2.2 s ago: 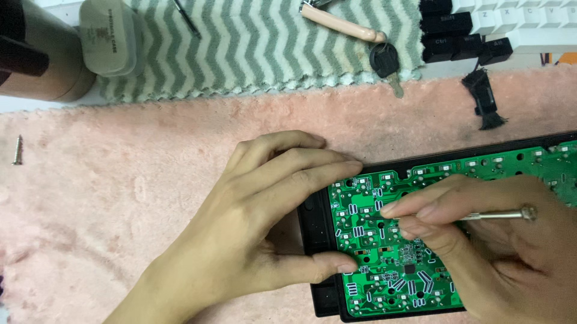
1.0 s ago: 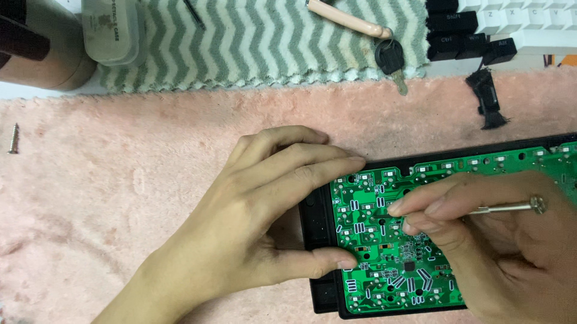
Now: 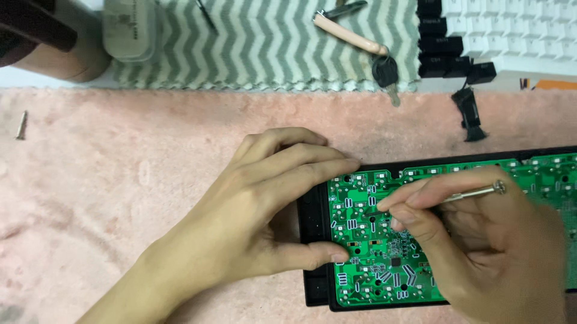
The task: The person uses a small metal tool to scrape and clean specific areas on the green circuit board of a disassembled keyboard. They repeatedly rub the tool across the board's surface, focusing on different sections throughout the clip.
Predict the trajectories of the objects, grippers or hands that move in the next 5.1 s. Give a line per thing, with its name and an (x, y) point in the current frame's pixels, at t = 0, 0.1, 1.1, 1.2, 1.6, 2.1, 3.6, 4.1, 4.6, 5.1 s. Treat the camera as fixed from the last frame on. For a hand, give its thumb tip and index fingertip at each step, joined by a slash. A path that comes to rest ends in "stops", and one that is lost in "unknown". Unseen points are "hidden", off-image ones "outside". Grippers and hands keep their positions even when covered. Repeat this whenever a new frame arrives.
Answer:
small metal precision screwdriver: (444, 199) (443, 196) (447, 210) (445, 211) (445, 213) (445, 212) (458, 233) (426, 209) (421, 255) (398, 271)
left hand: (348, 265)/(356, 169) (346, 266)/(356, 170) (344, 273)/(356, 174) (344, 273)/(357, 175) (343, 273)/(355, 175) (345, 271)/(358, 173) (355, 269)/(360, 170) (342, 235)/(359, 170) (343, 279)/(357, 178) (339, 276)/(355, 177)
right hand: (403, 206)/(415, 201) (402, 203)/(415, 205) (407, 205)/(425, 209) (406, 205)/(426, 209) (405, 203)/(420, 206) (406, 209)/(424, 208) (412, 228)/(438, 220) (421, 223)/(427, 204) (401, 262)/(379, 245) (373, 259)/(363, 243)

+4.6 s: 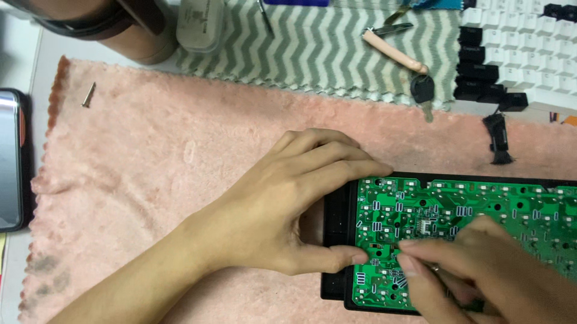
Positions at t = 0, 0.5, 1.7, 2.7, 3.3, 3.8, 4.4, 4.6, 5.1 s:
small metal precision screwdriver: (435, 267) (413, 277) (370, 244) (370, 243) (540, 227) (447, 241) (433, 251) (429, 253) (432, 259)
left hand: (367, 268)/(389, 180) (362, 267)/(386, 180) (363, 277)/(385, 179) (361, 274)/(384, 178) (362, 252)/(386, 181) (346, 236)/(390, 181) (334, 230)/(388, 178) stops
right hand: (413, 272)/(394, 253) (389, 263)/(381, 247) (384, 257)/(375, 246) (387, 262)/(376, 250) (525, 236)/(461, 230) (405, 244)/(417, 238) (393, 239)/(399, 249) (389, 243)/(396, 240) (384, 246)/(397, 244)

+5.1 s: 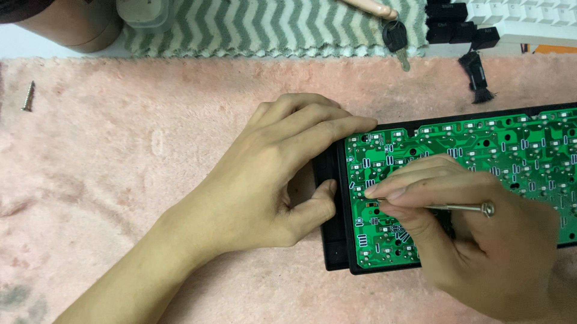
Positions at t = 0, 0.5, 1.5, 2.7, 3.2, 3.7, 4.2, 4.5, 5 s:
small metal precision screwdriver: (431, 206) (428, 213) (431, 208) (434, 189) (427, 196) stops
left hand: (326, 198)/(373, 129) (330, 184)/(373, 130) (349, 188)/(372, 131) stops
right hand: (381, 204)/(394, 198) (382, 206)/(384, 204) (392, 205)/(395, 196) (389, 191)/(401, 194) (387, 199)/(391, 191) (389, 200)/(391, 196) (384, 197)/(391, 196) (391, 194)/(393, 199) (385, 197)/(392, 203)

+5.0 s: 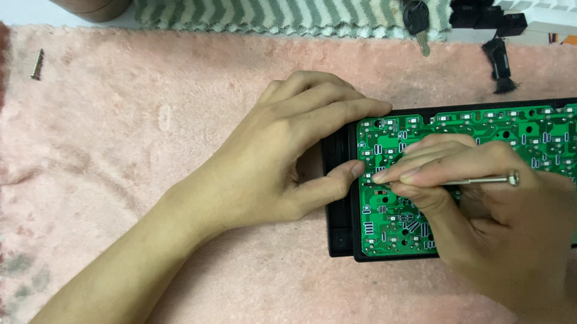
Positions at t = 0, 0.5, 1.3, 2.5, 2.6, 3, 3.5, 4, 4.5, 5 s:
small metal precision screwdriver: (446, 182) (447, 184) (458, 182) (449, 193) (447, 194) (438, 181) (450, 172) (443, 177) (439, 183) (435, 181)
right hand: (397, 184)/(403, 190) (403, 188)/(417, 180) (418, 184)/(423, 185) (405, 186)/(414, 190) (407, 189)/(409, 190) (399, 176)/(393, 178) (402, 174)/(414, 180) (393, 182)/(399, 179) (394, 176)/(387, 188) (393, 170)/(383, 191)

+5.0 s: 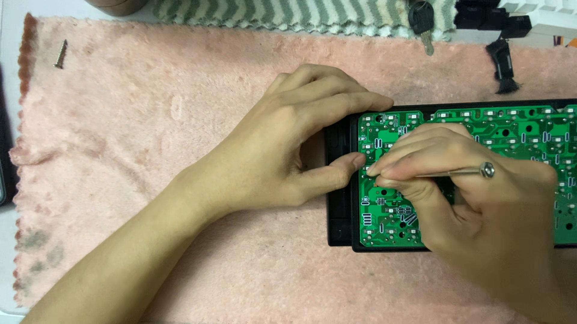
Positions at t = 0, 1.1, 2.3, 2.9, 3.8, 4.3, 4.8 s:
small metal precision screwdriver: (433, 174) (440, 170) (440, 172) (443, 172) (438, 175) (439, 164) (453, 158)
right hand: (393, 163)/(383, 183) (395, 171)/(405, 173) (395, 172)/(405, 176) (397, 173)/(408, 177) (394, 169)/(391, 178) (387, 163)/(391, 176) (412, 162)/(411, 153)

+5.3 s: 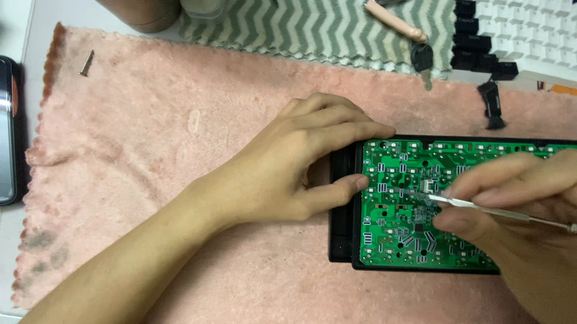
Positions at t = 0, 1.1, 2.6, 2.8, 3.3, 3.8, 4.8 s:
small metal precision screwdriver: (487, 210) (442, 206) hidden hidden hidden hidden hidden
left hand: (367, 188)/(394, 138) (421, 259)/(419, 238) (411, 220)/(411, 214) (413, 217)/(410, 207) (402, 208)/(401, 192) (401, 212)/(402, 198) (415, 214)/(414, 199)
right hand: (438, 221)/(487, 200) (399, 213)/(376, 194) (394, 234)/(382, 212) (390, 207)/(385, 210) (421, 174)/(448, 213) (395, 194)/(439, 237) (389, 200)/(429, 227)

